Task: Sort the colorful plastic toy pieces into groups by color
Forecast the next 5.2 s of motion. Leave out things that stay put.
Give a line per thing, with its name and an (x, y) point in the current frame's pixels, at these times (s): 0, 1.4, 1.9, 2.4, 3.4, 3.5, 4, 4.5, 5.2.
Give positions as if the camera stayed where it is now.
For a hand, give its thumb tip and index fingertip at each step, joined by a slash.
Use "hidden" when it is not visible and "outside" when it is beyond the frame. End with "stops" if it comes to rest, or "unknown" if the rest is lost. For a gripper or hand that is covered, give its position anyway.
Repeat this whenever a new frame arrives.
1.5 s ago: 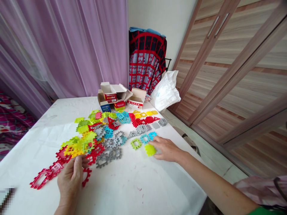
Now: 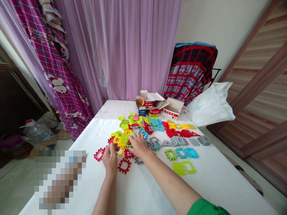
lime green frame tile: (128, 142) (173, 152) stops
gray window tile: hidden hidden hidden hidden (154, 151) (154, 153) (156, 155) (161, 158) (186, 137)
left hand: (112, 143)/(117, 145) (143, 154)/(143, 154) (137, 150)/(137, 151) (131, 147)/(132, 149) (145, 156)/(143, 151) (146, 157)/(145, 155) (149, 159)/(145, 165) (154, 162)/(151, 167) (147, 156)/(147, 157)
right hand: (128, 147)/(128, 139) (176, 160)/(170, 147) (176, 160)/(169, 147) (171, 150)/(166, 144) (154, 149)/(153, 156) (153, 151)/(152, 159) (153, 167)/(151, 149) (159, 169)/(156, 154) (184, 144)/(179, 133)

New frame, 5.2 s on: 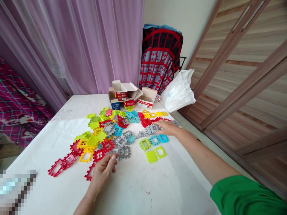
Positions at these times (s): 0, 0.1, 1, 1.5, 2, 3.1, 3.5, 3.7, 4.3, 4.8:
gray frame tile: hidden hidden hidden hidden hidden (127, 136) (127, 136) (126, 133) (115, 146) (120, 154)
left hand: (116, 156)/(119, 156) (116, 156)/(118, 156) (116, 156)/(118, 157) (116, 157)/(118, 157) (117, 157)/(118, 157) (110, 154)/(112, 155) (105, 152)/(106, 153) (106, 152)/(108, 153) (113, 153)/(115, 157) (115, 156)/(115, 162)
right hand: (157, 133)/(153, 123) (157, 133)/(153, 123) (156, 133)/(152, 124) (156, 134)/(149, 123) (156, 132)/(149, 123) (154, 131)/(146, 124) (131, 138)/(128, 135) (129, 131)/(128, 132) (118, 150)/(118, 145) (123, 164)/(122, 149)

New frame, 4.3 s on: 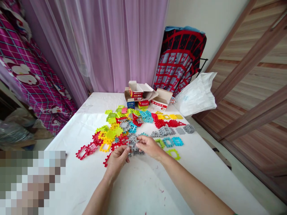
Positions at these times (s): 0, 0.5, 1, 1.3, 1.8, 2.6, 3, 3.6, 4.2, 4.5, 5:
gray frame tile: (133, 140) (138, 148) (182, 135) (196, 136) (184, 133) (195, 128) (193, 128) (191, 127) stops
left hand: (131, 147)/(131, 150) (134, 149)/(132, 156) (133, 149)/(135, 152) (136, 151)/(137, 155) (138, 152)/(137, 156) (138, 153)/(137, 156) (138, 153)/(137, 155) (139, 153)/(138, 155) (122, 143)/(124, 145) (113, 141)/(116, 143) (127, 144)/(126, 141)
right hand: (135, 145)/(134, 140) (140, 158)/(139, 144) (177, 136)/(178, 131) (191, 134)/(193, 133) (178, 134)/(181, 131) (194, 129)/(197, 129) (191, 129)/(198, 127) (189, 129)/(190, 124) (170, 135)/(165, 132) (143, 143)/(138, 140) (139, 147)/(136, 147)

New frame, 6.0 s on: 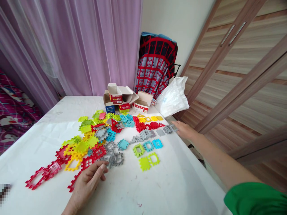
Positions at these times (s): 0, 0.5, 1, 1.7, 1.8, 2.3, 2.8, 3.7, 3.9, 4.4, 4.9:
gray lattice tile: (173, 127) (170, 127) (170, 128) (160, 127) (152, 129) (152, 130) (172, 127) hidden hidden hidden hidden
gray open square tile: (117, 159) (117, 159) (117, 159) (117, 159) (117, 159) (117, 159) (117, 159) (117, 159) (119, 159) (117, 158) (115, 172)
left hand: (106, 165)/(108, 164) (107, 165)/(107, 164) (107, 164)/(108, 164) (107, 165)/(108, 164) (107, 165)/(108, 164) (105, 165)/(107, 165) (108, 165)/(109, 165) (69, 159)/(75, 159) (67, 159)/(73, 158) (103, 165)/(105, 161) (111, 167)/(112, 167)
right hand: (178, 130)/(170, 123) (174, 130)/(166, 123) (170, 131)/(166, 123) (157, 131)/(157, 120) (151, 134)/(151, 122) (151, 134)/(151, 122) (171, 130)/(170, 120) (148, 146)/(143, 145) (122, 163)/(119, 157) (120, 159)/(119, 153) (124, 175)/(117, 153)

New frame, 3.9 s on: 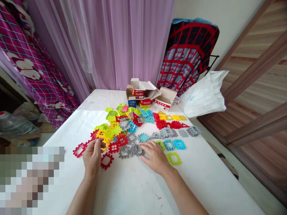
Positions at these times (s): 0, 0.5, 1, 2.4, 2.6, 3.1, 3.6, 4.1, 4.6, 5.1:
gray open square tile: (139, 150) (138, 149) (136, 160) hidden hidden hidden hidden hidden hidden hidden
red arch frame tile: (79, 150) (79, 150) (79, 150) (79, 150) (79, 150) (79, 150) (79, 150) (79, 150) (88, 146) (110, 134)
red window tile: (89, 146) (89, 146) (89, 146) (89, 146) (89, 146) (89, 146) (89, 146) (89, 146) (96, 142) (113, 138)
left hand: (100, 140)/(103, 140) (127, 151)/(128, 148) (135, 155)/(134, 155) (132, 153)/(134, 153) (124, 151)/(126, 152) (117, 173)/(118, 173) (115, 173)/(117, 177) (113, 170)/(116, 173) (103, 146)/(92, 140) (115, 143)/(112, 134)
right hand: (143, 154)/(140, 148) (141, 150)/(140, 144) (145, 165)/(139, 144) (169, 133)/(176, 131) (166, 148)/(165, 149) (150, 173)/(147, 175) (152, 170)/(149, 172) (152, 172)/(150, 173) (151, 176)/(150, 178) (152, 176)/(150, 180)

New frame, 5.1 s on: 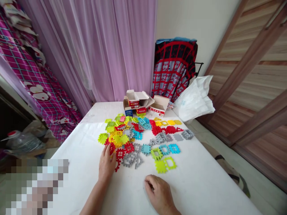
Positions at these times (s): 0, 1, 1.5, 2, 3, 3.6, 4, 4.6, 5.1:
red square frame tile: (117, 165) (117, 165) (117, 165) (116, 164) (115, 162) (127, 160) (128, 158) (131, 157) (163, 134)
blue frame tile: (147, 125) (147, 125) (140, 121) (141, 130) stops
left hand: (114, 152)/(111, 144) (109, 156)/(111, 149) (111, 153)/(113, 146) (112, 151)/(112, 146) (115, 159)/(117, 155) (118, 160)/(119, 160) (124, 162)/(124, 164) (128, 163)/(129, 163) (130, 164)/(131, 157)
right hand: (148, 182)/(147, 186) (127, 157)/(128, 148) (138, 122)/(140, 118) (129, 126)/(129, 125) (120, 167)/(118, 155) (128, 166)/(132, 154) (131, 165)/(132, 152) (132, 163)/(135, 152) (161, 139)/(162, 128)

